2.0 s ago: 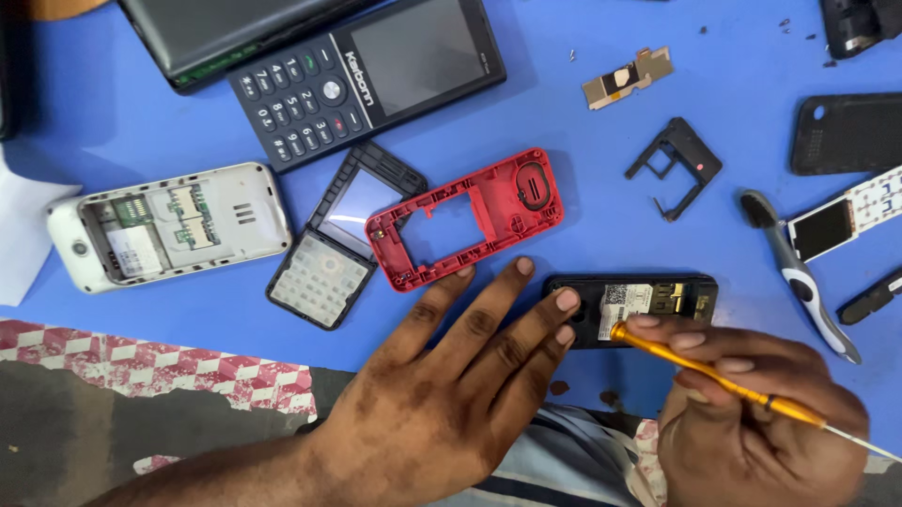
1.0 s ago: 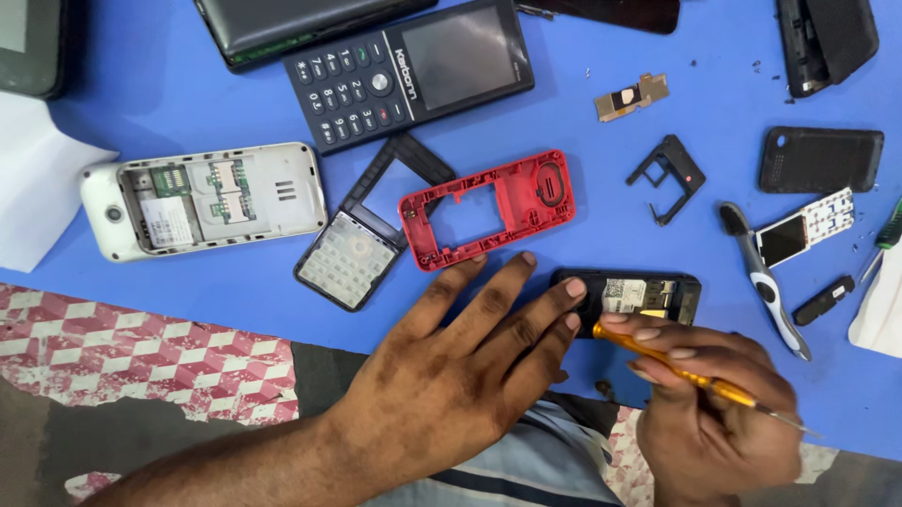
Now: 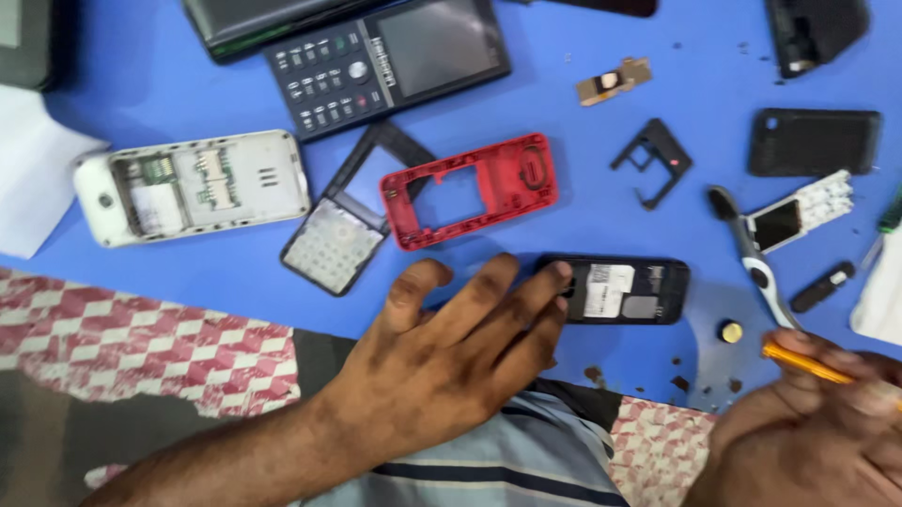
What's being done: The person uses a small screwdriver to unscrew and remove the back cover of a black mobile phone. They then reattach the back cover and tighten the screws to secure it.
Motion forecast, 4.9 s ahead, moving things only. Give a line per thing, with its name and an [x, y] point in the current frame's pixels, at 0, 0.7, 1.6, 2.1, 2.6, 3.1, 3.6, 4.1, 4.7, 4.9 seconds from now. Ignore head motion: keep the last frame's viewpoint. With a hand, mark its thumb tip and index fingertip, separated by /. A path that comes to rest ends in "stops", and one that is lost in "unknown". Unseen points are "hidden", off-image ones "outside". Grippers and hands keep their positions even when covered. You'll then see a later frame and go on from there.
orange precision screwdriver: [843, 377] [850, 418] [645, 321] [650, 317] [624, 317] [777, 310] outside outside outside outside
left hand: [541, 338]/[549, 303] [557, 317]/[538, 303] [523, 328]/[501, 305] [518, 345]/[536, 290] [544, 310]/[530, 317] [555, 313]/[538, 340] [573, 329]/[557, 321] [589, 321]/[577, 311] [568, 321]/[583, 306] [569, 326]/[578, 307]
right hand: [877, 379]/[867, 374] [889, 400]/[837, 378] [578, 341]/[587, 300] [574, 330]/[585, 287] [605, 347]/[583, 303] [689, 331]/[680, 296] outside outside outside outside

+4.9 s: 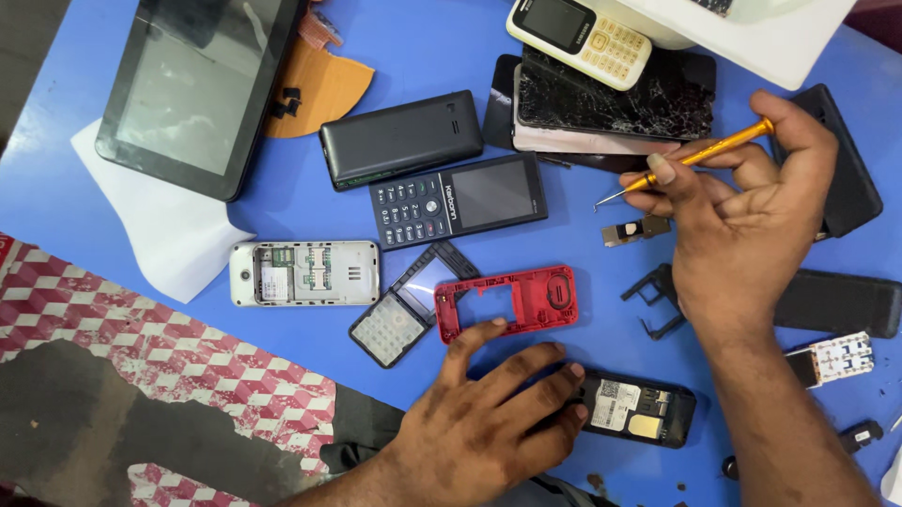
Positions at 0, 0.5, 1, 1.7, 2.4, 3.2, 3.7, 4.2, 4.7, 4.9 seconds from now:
orange precision screwdriver: [693, 159] [729, 172] [786, 371] [692, 390] [668, 378] [658, 372] [628, 401] [635, 413] [608, 402] [594, 392]
left hand: [562, 433]/[572, 419] [563, 421]/[568, 417] [556, 413]/[568, 414] [559, 418]/[568, 408] [541, 416]/[557, 399] [541, 415]/[553, 401] [542, 415]/[555, 402] [540, 413]/[553, 399] [538, 417]/[553, 399] [535, 421]/[550, 398]
right hand: [671, 160]/[755, 113] [699, 170]/[801, 120] [764, 350]/[765, 364] [671, 389]/[780, 381] [646, 382]/[753, 368] [640, 377]/[733, 363] [618, 395]/[671, 401] [669, 414]/[643, 363] [606, 396]/[632, 379] [586, 385]/[627, 358]

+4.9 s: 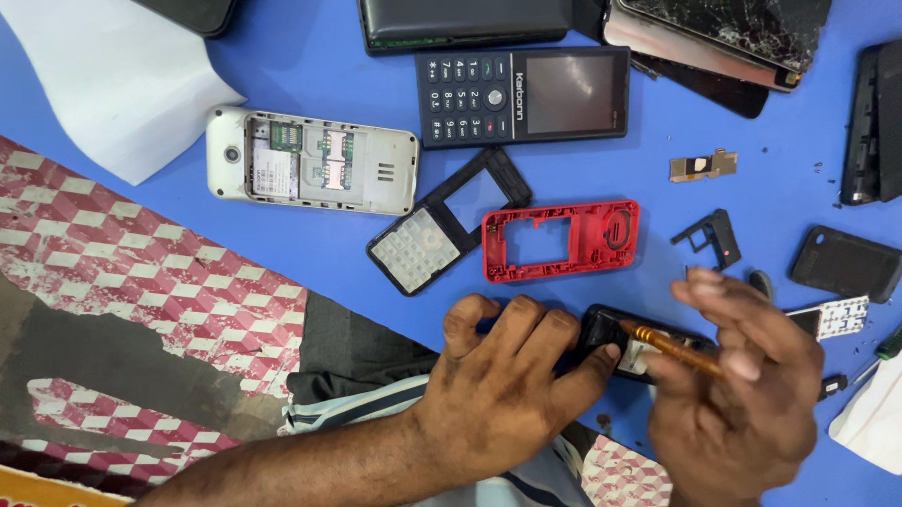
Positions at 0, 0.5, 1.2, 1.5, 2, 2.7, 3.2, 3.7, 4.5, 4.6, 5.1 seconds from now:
orange precision screwdriver: [674, 349] [679, 343] [671, 346] [674, 345] [648, 355] [645, 352] [661, 364] [667, 360] [665, 364] [655, 362] [682, 370]
left hand: [584, 372]/[605, 349] [587, 369]/[598, 353] [586, 373]/[600, 360] [583, 376]/[599, 361] [587, 388]/[602, 362] [584, 386]/[600, 362] [583, 390]/[596, 362] [581, 394]/[586, 376] [596, 395]/[600, 378] [595, 395]/[625, 376] [600, 392]/[615, 375]
right hand: [650, 338]/[744, 318] [675, 349]/[738, 322] [670, 343]/[716, 327] [654, 344]/[728, 324] [650, 348]/[696, 324] [643, 348]/[681, 329] [654, 349]/[708, 346] [637, 353]/[714, 334] [634, 371]/[705, 358] [653, 377]/[685, 369] [660, 361]/[720, 356]

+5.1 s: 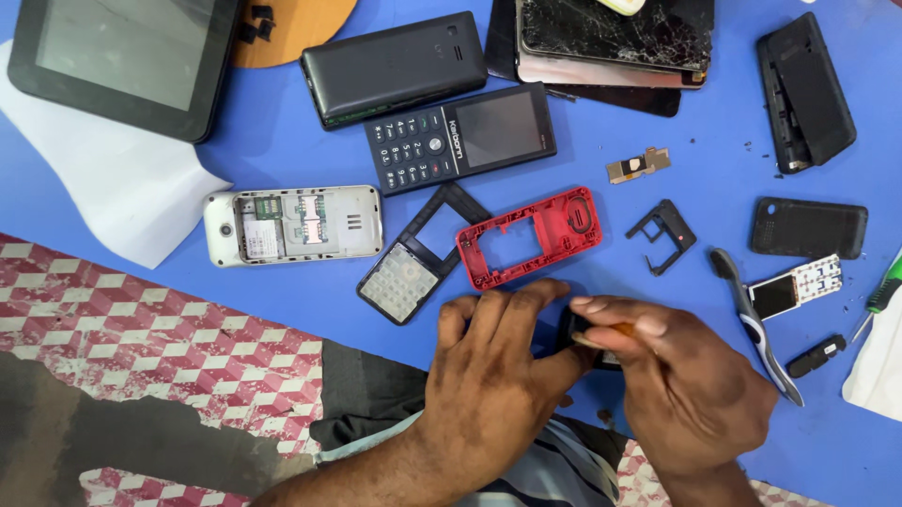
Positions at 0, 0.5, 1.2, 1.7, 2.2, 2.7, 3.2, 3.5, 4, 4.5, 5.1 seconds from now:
orange precision screwdriver: [622, 330] [620, 330] [609, 318] [621, 315] [634, 313] [662, 311] [641, 314] [628, 315] [606, 319] [754, 353] [881, 316]
left hand: [573, 370]/[582, 352] [568, 374]/[576, 357] [559, 372]/[583, 344] [551, 357]/[557, 361] [548, 359]/[562, 348] [546, 363]/[566, 336] [545, 361]/[565, 337] [539, 368]/[565, 342] [538, 370]/[572, 347] [543, 370]/[579, 347] [551, 372]/[593, 354]
right hand: [607, 328]/[643, 309] [602, 328]/[654, 307] [677, 369]/[679, 350] [664, 347]/[710, 340] [654, 352]/[667, 326] [620, 323]/[666, 318] [644, 342]/[667, 337] [673, 367]/[641, 333] [671, 375]/[636, 337] [758, 337]/[715, 324] [844, 340]/outside

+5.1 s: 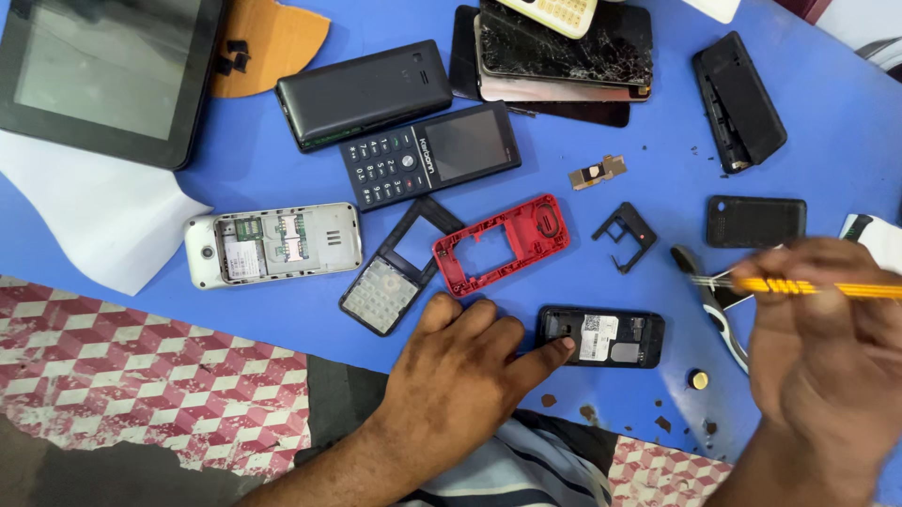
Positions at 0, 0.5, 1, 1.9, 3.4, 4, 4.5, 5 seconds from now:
orange precision screwdriver: [810, 287] [684, 98] [652, 98] [749, 211] [640, 418] [647, 423] [642, 414] [650, 416]
left hand: [529, 367]/[565, 346] [527, 367]/[567, 342] [526, 368]/[568, 341] [527, 367]/[569, 343] [519, 393]/[548, 339] [518, 379]/[547, 339] [517, 381]/[547, 336] [521, 373]/[551, 337]
right hand: [783, 311]/[835, 269] [660, 103]/[760, 29] [630, 99]/[712, 39] [724, 210]/[786, 178] [630, 410]/[615, 381] [622, 401]/[621, 375] [684, 406]/[614, 373] [666, 411]/[621, 375]

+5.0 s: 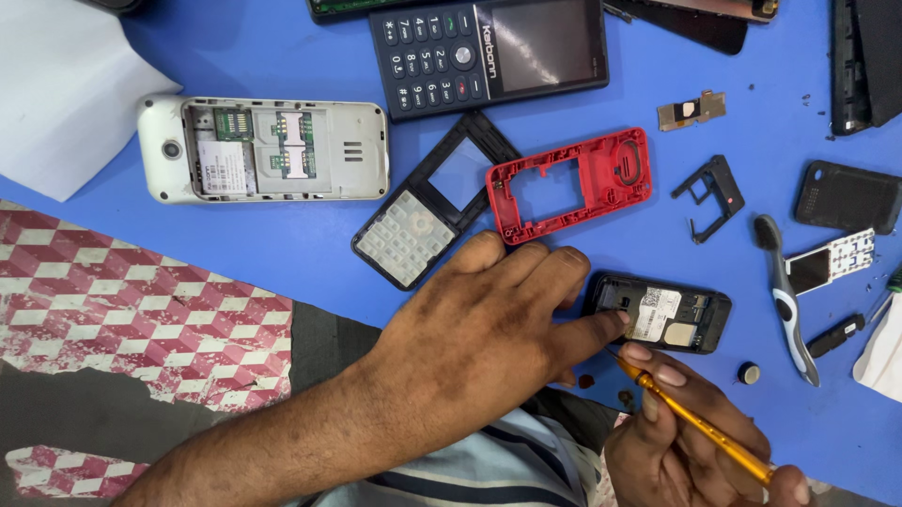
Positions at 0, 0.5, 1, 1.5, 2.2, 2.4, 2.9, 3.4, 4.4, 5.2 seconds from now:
orange precision screwdriver: [695, 420] [685, 419] [656, 387] [666, 395] [674, 396] [679, 394] [702, 390] [644, 378] [655, 393] [698, 383]
left hand: [569, 360]/[615, 323] [569, 353]/[614, 322] [575, 363]/[608, 331] [574, 354]/[601, 330] [569, 364]/[601, 334] [572, 364]/[607, 334] [581, 364]/[607, 337] [574, 378]/[615, 333] [599, 368]/[579, 339] [593, 361]/[569, 324]
right hand: [721, 420]/[662, 367] [657, 392]/[718, 377] [656, 390]/[682, 373] [675, 403]/[727, 386] [648, 378]/[700, 368] [635, 382]/[710, 364] [635, 357]/[693, 343] [639, 382]/[688, 392] [629, 386]/[696, 391] [724, 422]/[739, 392]

